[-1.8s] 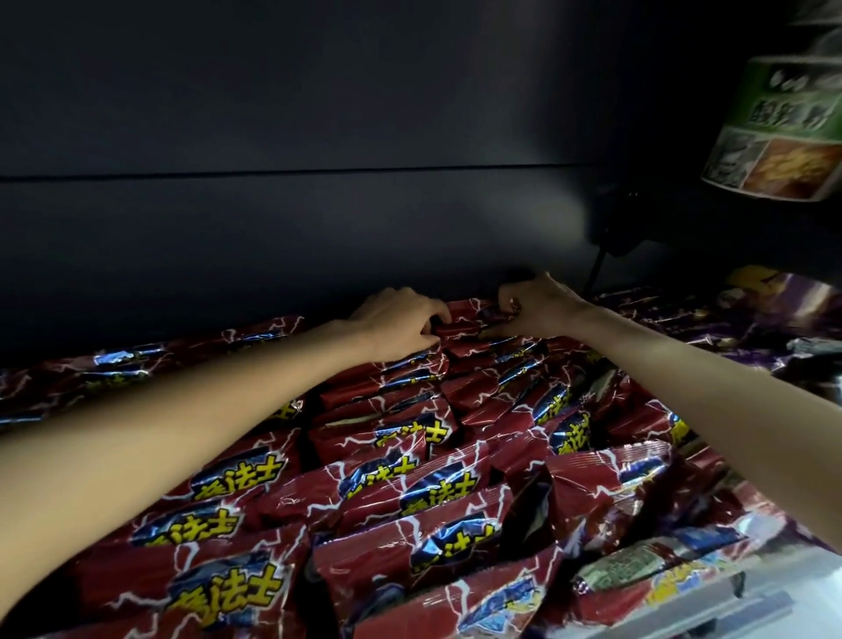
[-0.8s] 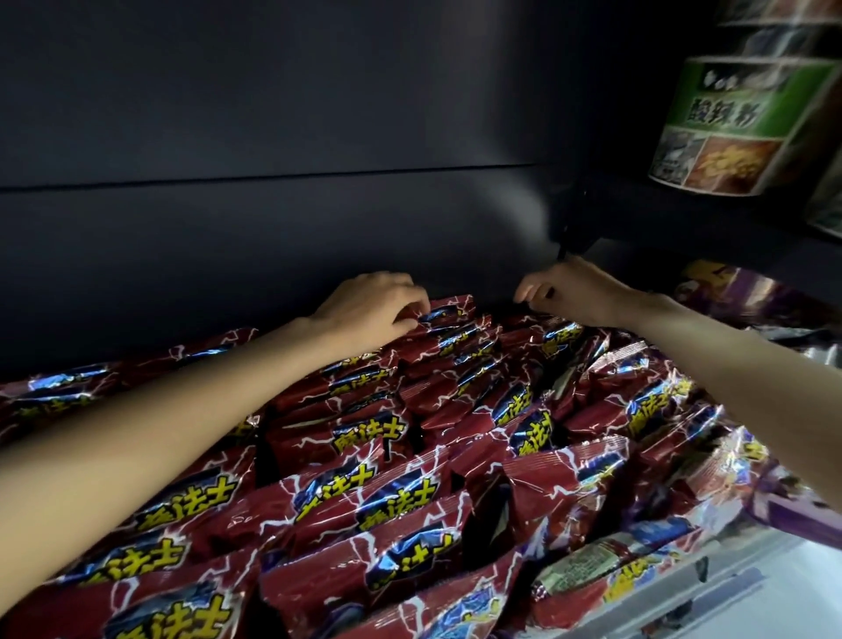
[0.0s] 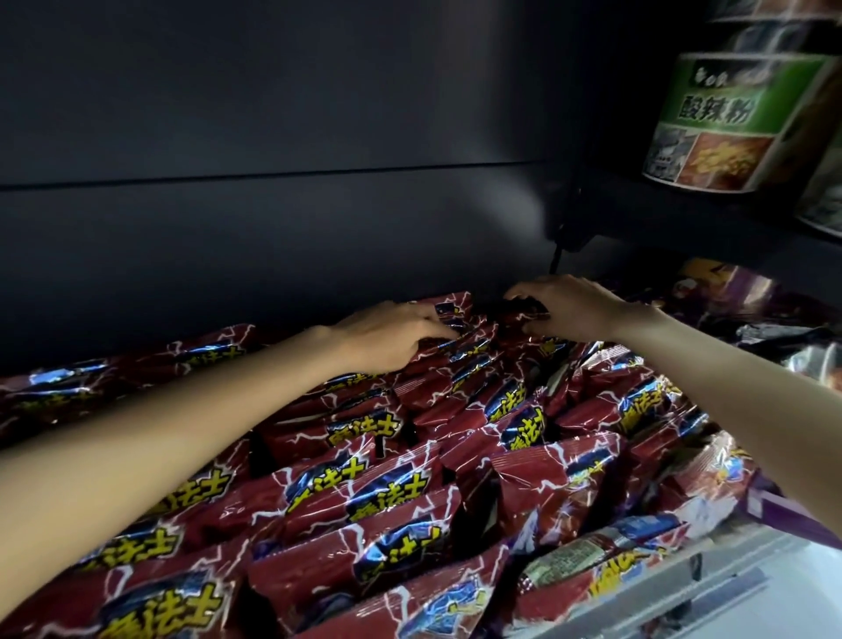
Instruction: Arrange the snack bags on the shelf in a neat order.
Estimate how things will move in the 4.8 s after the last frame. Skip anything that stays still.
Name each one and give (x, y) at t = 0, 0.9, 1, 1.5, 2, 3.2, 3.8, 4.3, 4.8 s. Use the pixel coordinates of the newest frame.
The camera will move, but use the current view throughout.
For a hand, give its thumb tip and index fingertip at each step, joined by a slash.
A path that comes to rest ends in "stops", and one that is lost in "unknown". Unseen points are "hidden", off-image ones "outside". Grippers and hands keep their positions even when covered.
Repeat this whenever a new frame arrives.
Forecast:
left hand: (413, 329)/(459, 326) (458, 360)/(460, 347) (453, 360)/(458, 341) (450, 362)/(461, 337) (341, 328)/(338, 344) outside outside outside outside
right hand: (520, 325)/(502, 291) (510, 313)/(498, 293) (503, 307)/(488, 286) (496, 313)/(485, 297) (446, 291)/(431, 292) outside outside outside outside

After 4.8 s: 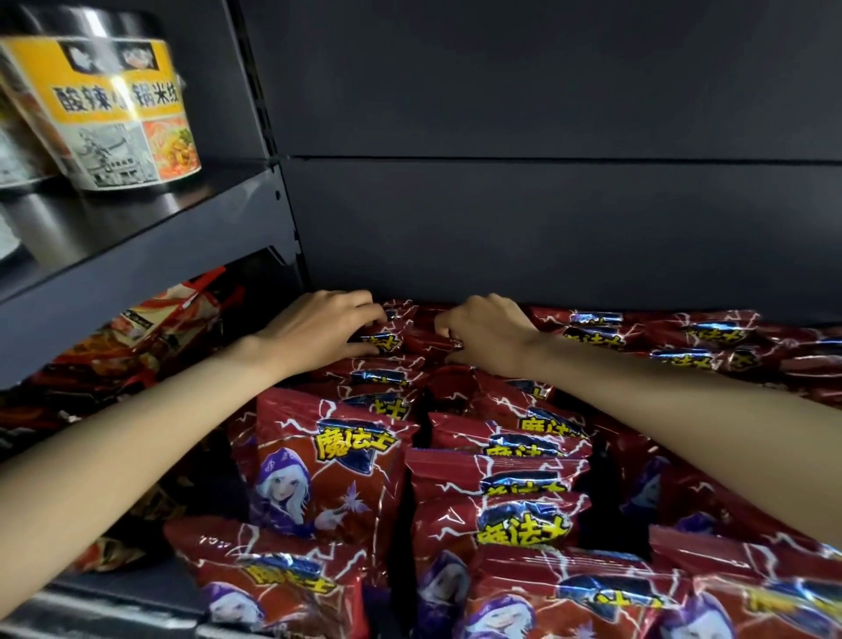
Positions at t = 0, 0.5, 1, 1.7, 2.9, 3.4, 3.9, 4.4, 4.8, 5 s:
dark red snack bag: hidden hidden hidden hidden hidden outside outside outside (728, 359) (721, 361)
dark red snack bag: hidden (584, 343) (584, 343) (583, 362) (607, 357) hidden hidden hidden hidden hidden
left hand: (379, 349)/(384, 314) (458, 325)/(472, 312) (501, 351)/(513, 332) (572, 349)/(568, 318) (577, 361)/(620, 325) (722, 374)/(713, 358) (733, 370)/(728, 375) (694, 384)/(706, 334) (716, 385)/(712, 310) (699, 371)/(698, 310)
right hand: (438, 348)/(434, 326) (601, 314)/(588, 307) (636, 353)/(626, 342) (574, 328)/(570, 319) (700, 378)/(665, 358) (827, 361)/(800, 354) outside/(819, 346) outside/(822, 356) (705, 360)/(693, 335) (707, 372)/(696, 336)

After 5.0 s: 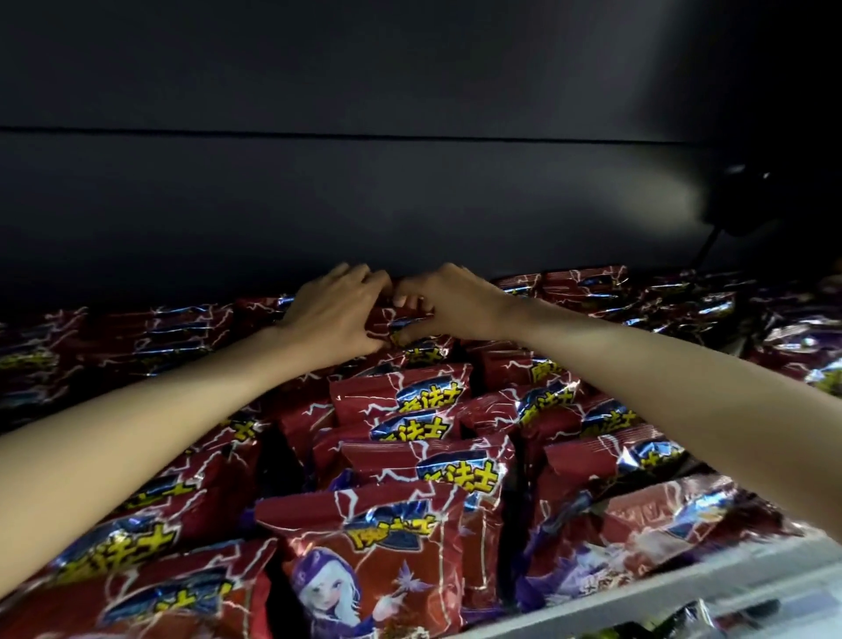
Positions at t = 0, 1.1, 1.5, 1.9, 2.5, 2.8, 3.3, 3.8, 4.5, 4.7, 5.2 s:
dark red snack bag: hidden hidden hidden hidden hidden hidden (671, 305) (651, 309) (671, 301) (672, 295) (691, 270)
dark red snack bag: (401, 324) (511, 298) (511, 298) (511, 298) hidden hidden hidden hidden hidden hidden hidden
left hand: (394, 335)/(390, 279) (556, 360)/(549, 339) (544, 348)/(549, 344) (547, 351)/(548, 343) (501, 330)/(527, 332) (517, 304)/(525, 315) (628, 350)/(618, 330) (622, 345)/(616, 338) (656, 362)/(650, 356) (644, 366)/(651, 338) (643, 359)/(648, 334)
right hand: (398, 336)/(395, 304) (605, 301)/(597, 297) (630, 286)/(616, 274) (589, 313)/(568, 297) (498, 318)/(491, 307) (595, 288)/(583, 285) (666, 315)/(644, 320) (664, 305)/(643, 282) (670, 289)/(652, 276) (666, 283)/(645, 268) (692, 238)/(684, 236)

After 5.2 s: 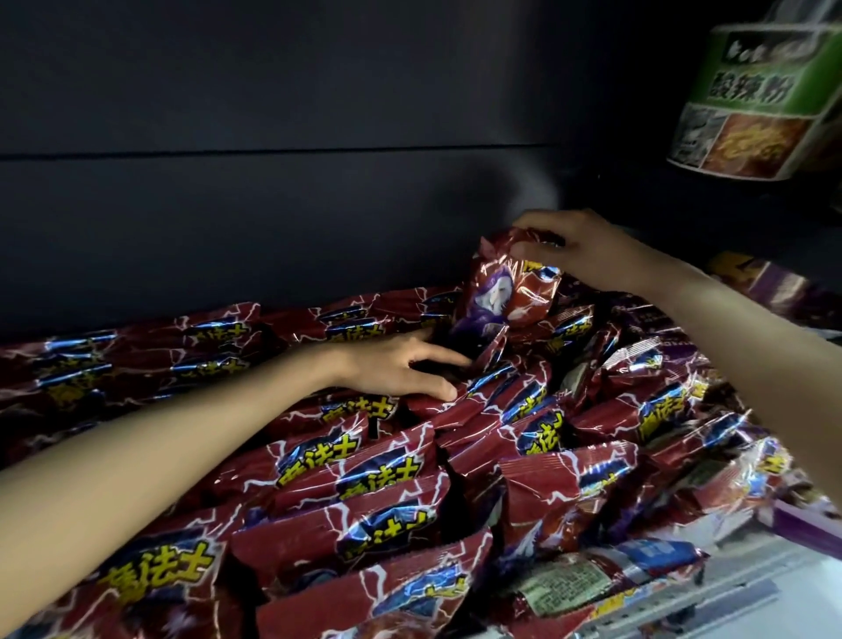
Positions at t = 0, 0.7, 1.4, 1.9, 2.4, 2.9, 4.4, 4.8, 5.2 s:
dark red snack bag: (510, 287) (430, 336) (426, 325) (419, 317) (414, 317) (417, 315) hidden hidden hidden
left hand: (457, 390)/(478, 358) (389, 341)/(394, 305) (370, 347)/(390, 318) (350, 337)/(351, 312) (290, 361)/(335, 335) (287, 350)/(354, 310) outside outside outside
right hand: (511, 252)/(505, 249) (427, 346)/(421, 315) (429, 338)/(415, 293) (434, 342)/(427, 308) (429, 347)/(427, 305) (424, 347)/(426, 298) outside outside outside

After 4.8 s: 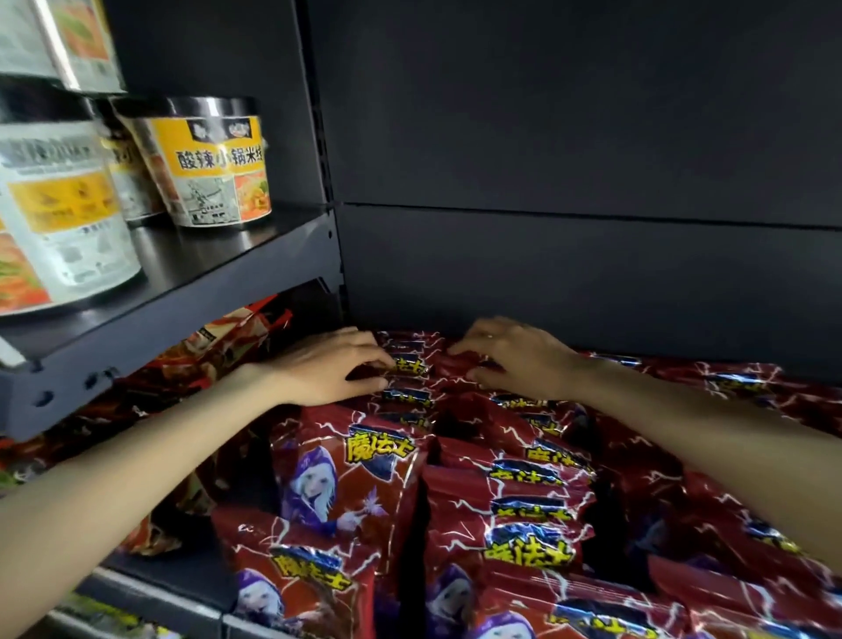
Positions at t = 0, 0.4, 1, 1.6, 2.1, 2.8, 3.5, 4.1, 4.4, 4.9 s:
dark red snack bag: hidden hidden (404, 366) (396, 376) (466, 383) (445, 386) (467, 392) (488, 395) hidden hidden
left hand: (390, 379)/(397, 361) (394, 389)/(418, 362) (384, 374)/(397, 377) (378, 380)/(384, 360) (424, 403)/(440, 392) (427, 384)/(428, 376) (445, 380)/(437, 368) (466, 351)/(464, 350) (545, 353)/(548, 354) (535, 374)/(537, 374)
right hand: (466, 373)/(447, 344) (468, 372)/(443, 345) (446, 382)/(447, 375) (432, 358)/(428, 348) (490, 393)/(484, 373) (455, 374)/(464, 362) (491, 401)/(483, 363) (553, 355)/(552, 334) (620, 371)/(614, 358) (612, 393)/(597, 369)

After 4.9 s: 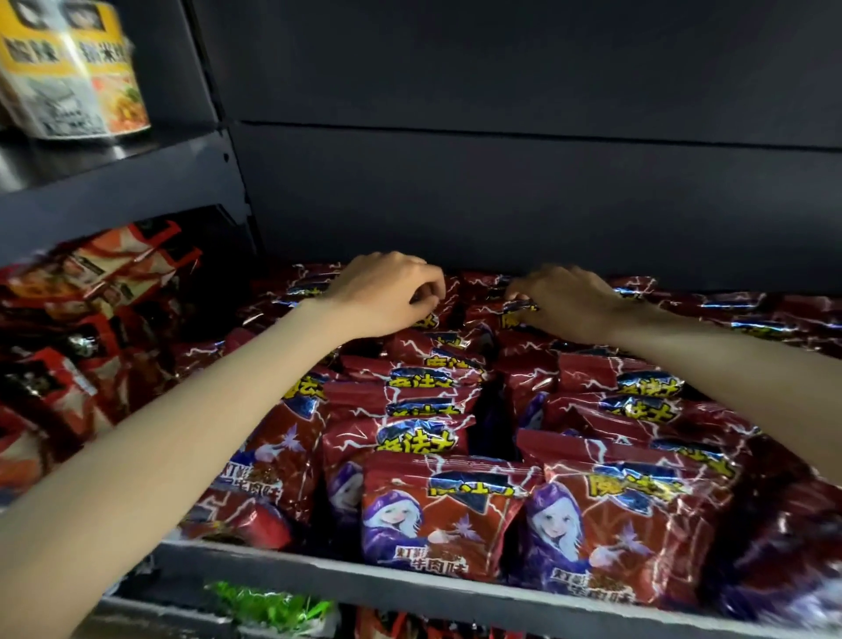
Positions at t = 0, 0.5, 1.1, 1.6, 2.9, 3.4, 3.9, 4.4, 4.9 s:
left hand: (439, 292)/(442, 293) (448, 308)/(461, 302) (450, 316)/(446, 293) (470, 311)/(470, 306) (475, 335)/(473, 300) (459, 332)/(468, 304) (509, 292)/(516, 290) (635, 357)/(611, 328) (624, 375)/(615, 347)
right hand: (512, 308)/(502, 289) (503, 324)/(489, 292) (498, 316)/(497, 284) (569, 310)/(562, 301) (490, 319)/(485, 307) (522, 315)/(519, 302) (662, 301)/(647, 295) (725, 342)/(710, 325) (726, 330)/(711, 319)

